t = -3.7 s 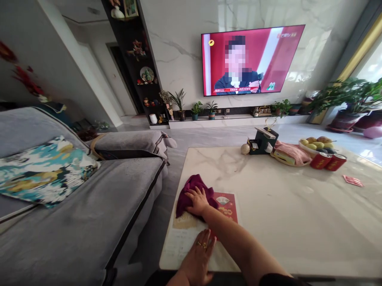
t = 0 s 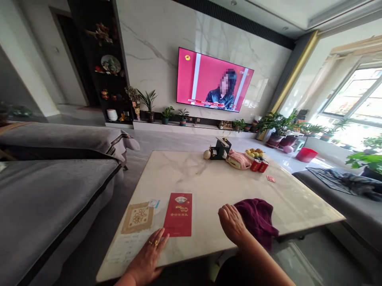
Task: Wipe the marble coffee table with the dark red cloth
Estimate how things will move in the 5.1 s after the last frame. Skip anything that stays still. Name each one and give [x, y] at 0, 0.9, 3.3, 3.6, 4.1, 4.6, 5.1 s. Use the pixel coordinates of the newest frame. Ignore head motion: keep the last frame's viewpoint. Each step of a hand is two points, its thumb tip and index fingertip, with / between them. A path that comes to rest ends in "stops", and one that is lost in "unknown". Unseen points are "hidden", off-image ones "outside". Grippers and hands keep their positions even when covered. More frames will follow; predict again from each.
dark red cloth: [258, 218] [257, 214] [287, 216] [276, 224] [230, 229] [168, 244] [121, 247]
left hand: [158, 265]/[166, 237] [154, 275]/[167, 238] [152, 260]/[168, 234] [157, 260]/[167, 235] [149, 278]/[165, 245] outside outside
right hand: [220, 215]/[218, 220] [242, 211]/[249, 204] [275, 206]/[279, 204] [266, 223]/[269, 214] [219, 243]/[222, 222] [158, 283]/[156, 247] outside/[98, 262]

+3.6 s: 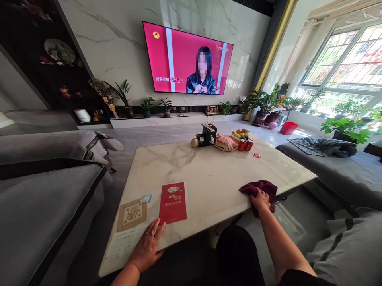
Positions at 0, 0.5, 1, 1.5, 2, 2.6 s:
dark red cloth: [260, 193] [220, 203] [167, 227] [121, 241] [148, 228] [240, 193]
left hand: [158, 246]/[164, 224] [151, 262]/[162, 232] outside outside outside outside
right hand: [252, 194]/[254, 186] [212, 220]/[213, 202] [160, 264]/[153, 236] [107, 284]/[96, 263] [147, 253]/[136, 238] [237, 201]/[235, 190]

